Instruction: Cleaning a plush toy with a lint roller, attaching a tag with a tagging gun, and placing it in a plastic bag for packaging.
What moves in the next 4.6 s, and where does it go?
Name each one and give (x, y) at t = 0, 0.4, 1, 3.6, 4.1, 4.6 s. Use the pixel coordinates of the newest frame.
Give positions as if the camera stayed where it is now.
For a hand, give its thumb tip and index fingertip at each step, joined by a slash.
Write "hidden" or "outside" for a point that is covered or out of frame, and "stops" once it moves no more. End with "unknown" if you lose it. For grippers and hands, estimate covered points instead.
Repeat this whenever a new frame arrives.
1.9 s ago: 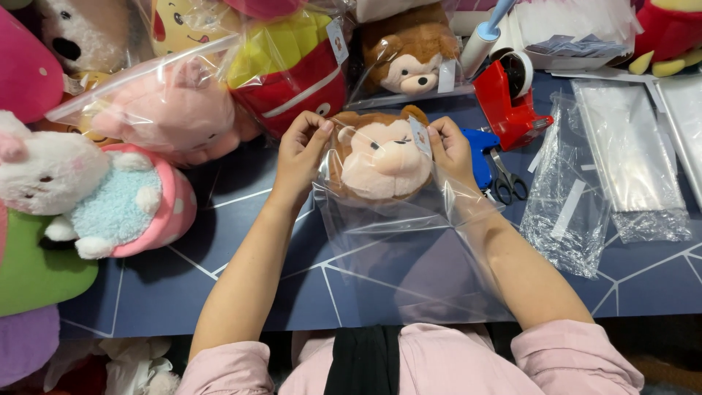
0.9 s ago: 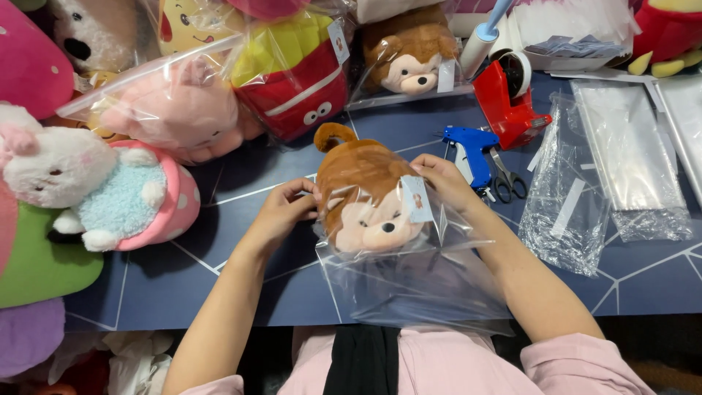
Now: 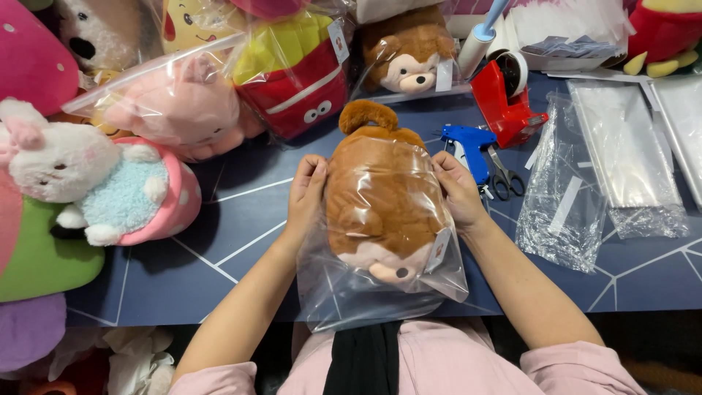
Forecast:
brown monkey plush toy: (382, 200) (392, 210) (385, 210) (401, 175) (428, 169) (358, 163)
clear plastic bag: (381, 236) (386, 235) (387, 219) (428, 124) (474, 135) (407, 159)
left hand: (317, 164)/(321, 169) (325, 156)/(331, 164) (312, 143)/(317, 152) unknown
right hand: (433, 164)/(432, 172) (436, 160)/(436, 173) (462, 153)/(464, 156) (633, 58)/(619, 62) (657, 43)/(606, 66) (581, 133)/(567, 140)

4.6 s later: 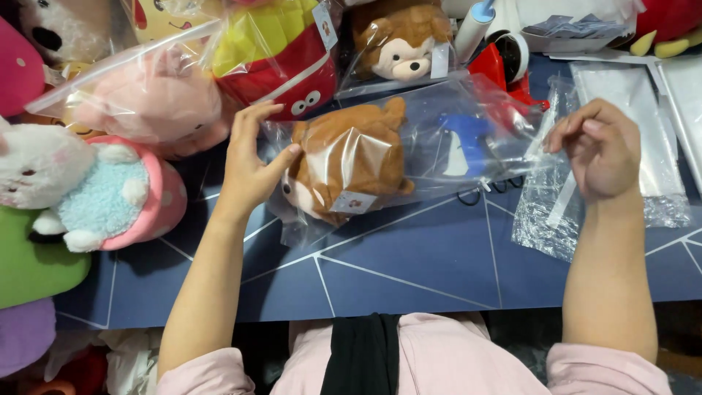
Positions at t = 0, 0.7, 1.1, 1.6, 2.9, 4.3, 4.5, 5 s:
brown monkey plush toy: (349, 159) (348, 170) (350, 172) (350, 176) (351, 176) (339, 180) (334, 180) (340, 173)
clear plastic bag: (400, 154) (401, 175) (405, 179) (402, 185) (402, 183) (383, 189) stops
left hand: (297, 147)/(281, 110) (273, 160)/(262, 131) (288, 166)/(296, 145) (278, 156)/(290, 143) (271, 153)/(285, 143) (267, 154)/(283, 146) (268, 156)/(282, 149) (280, 183)/(285, 140)
right hand: (585, 124)/(570, 131) (574, 196)/(560, 193) (553, 193)/(529, 183) (539, 182)/(539, 187) (507, 193)/(502, 198) (390, 225)/(387, 198) (386, 226)/(380, 197) (386, 224)/(386, 183)

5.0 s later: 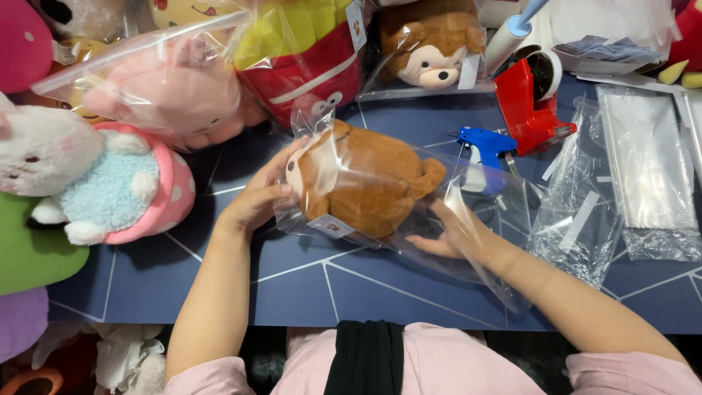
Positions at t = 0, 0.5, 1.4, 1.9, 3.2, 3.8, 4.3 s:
brown monkey plush toy: (360, 181) (367, 174) (371, 202) (359, 205) (395, 215) (472, 212) (442, 236)
clear plastic bag: (406, 200) (408, 195) (422, 201) (407, 176) (409, 144) (487, 159) (477, 169)
left hand: (297, 186)/(304, 140) (312, 193)/(302, 134) (275, 163)/(300, 152) (283, 178)/(291, 174) (318, 147)/(327, 139) (384, 182)/(391, 184) (343, 177)/(350, 188)
right hand: (403, 237)/(407, 195) (407, 227)/(410, 203) (479, 174)/(470, 182) (579, 176)/(560, 180) (519, 151)/(489, 147) (618, 183)/(579, 180) (612, 196)/(578, 198)

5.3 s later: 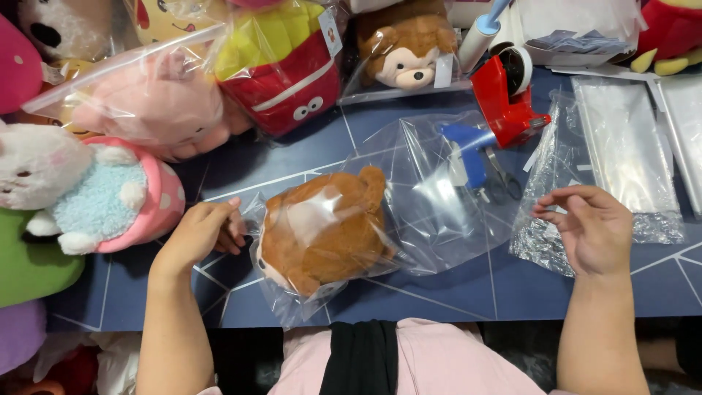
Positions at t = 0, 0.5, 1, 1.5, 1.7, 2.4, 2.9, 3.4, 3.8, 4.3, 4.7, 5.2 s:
brown monkey plush toy: (325, 230) (340, 225) (354, 212) (359, 204) (364, 204) (443, 200) (529, 212) (527, 214) (519, 207) (503, 186) (502, 176) (443, 158)
clear plastic bag: (378, 214) (376, 238) (387, 222) (388, 211) (390, 211) (363, 202) (357, 224) (357, 229) (352, 232) (315, 239) (302, 245) (288, 212)
left hand: (239, 197)/(245, 230) (278, 193)/(289, 192) (287, 186)/(295, 185) (279, 179)/(290, 179) (274, 175)/(287, 174) (240, 174)/(252, 173) (234, 184)/(242, 188) (276, 192)/(257, 164) (335, 197)/(334, 170) (363, 198)/(354, 173) (355, 204)/(353, 211) (261, 173)/(266, 178)
right hand: (574, 201)/(558, 194) (442, 255)/(420, 231) (403, 222)/(395, 206) (399, 209)/(399, 186) (411, 217)/(413, 194) (489, 197)/(482, 182) (576, 176)/(565, 167) (573, 250)/(582, 231) (546, 237)/(571, 215) (546, 197)/(557, 154) (537, 155)/(519, 127) (428, 120)/(409, 88)

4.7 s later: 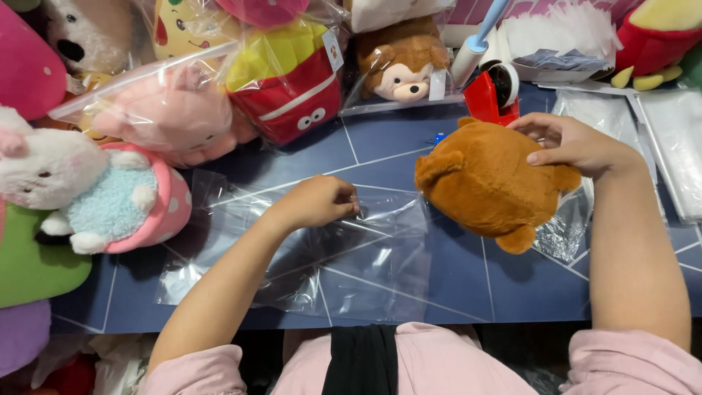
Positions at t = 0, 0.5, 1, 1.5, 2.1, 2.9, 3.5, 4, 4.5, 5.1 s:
brown monkey plush toy: (491, 181) (435, 164) (439, 156) (397, 155) (384, 155) stops
clear plastic bag: (302, 247) (289, 213) (309, 175) (322, 178) (364, 214) (355, 246) (348, 263) (359, 260) (382, 257) (385, 215)
left hand: (352, 207)/(351, 214) (264, 175)/(268, 180) (258, 157)/(258, 160) (255, 109)/(251, 126) (331, 182)/(326, 189) (402, 206)/(424, 154) (350, 220)/(347, 227) (353, 210)/(345, 234) (379, 222)/(388, 195) unknown
right hand: (523, 160)/(505, 135) (420, 128)/(402, 98) (465, 173)/(502, 131) (435, 141)/(432, 119) (476, 136)/(476, 90) (426, 201)/(427, 210) (429, 240)/(434, 249) (478, 215)/(472, 226) (511, 200)/(498, 207) (571, 70)/(553, 105)

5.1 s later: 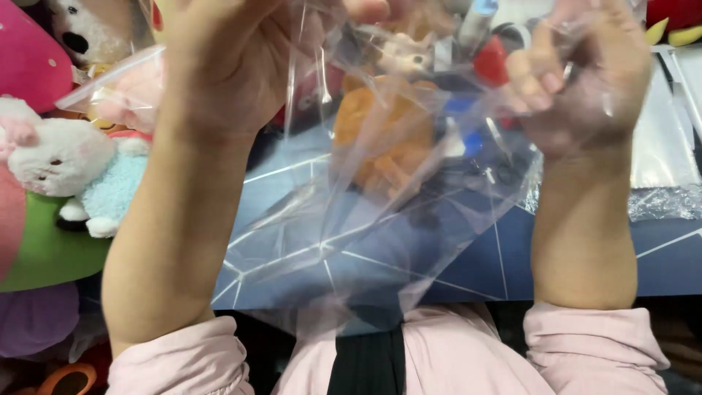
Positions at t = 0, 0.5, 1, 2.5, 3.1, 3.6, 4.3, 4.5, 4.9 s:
brown monkey plush toy: (384, 134) (384, 134) (380, 120) (381, 98) (382, 99) (376, 105) (389, 113) (388, 119) (382, 148)
clear plastic bag: (384, 187) (359, 247) (350, 244) (381, 206) (380, 205) (374, 223) (383, 217) (373, 217) (376, 233)
right hand: (582, 13)/(561, 53) (478, 165)/(479, 179) (421, 161)/(423, 158) (426, 98)/(431, 98) (419, 89)/(422, 101) (411, 99)/(416, 112) (427, 106)/(420, 115) (433, 106)/(421, 113) (447, 96)/(433, 106)

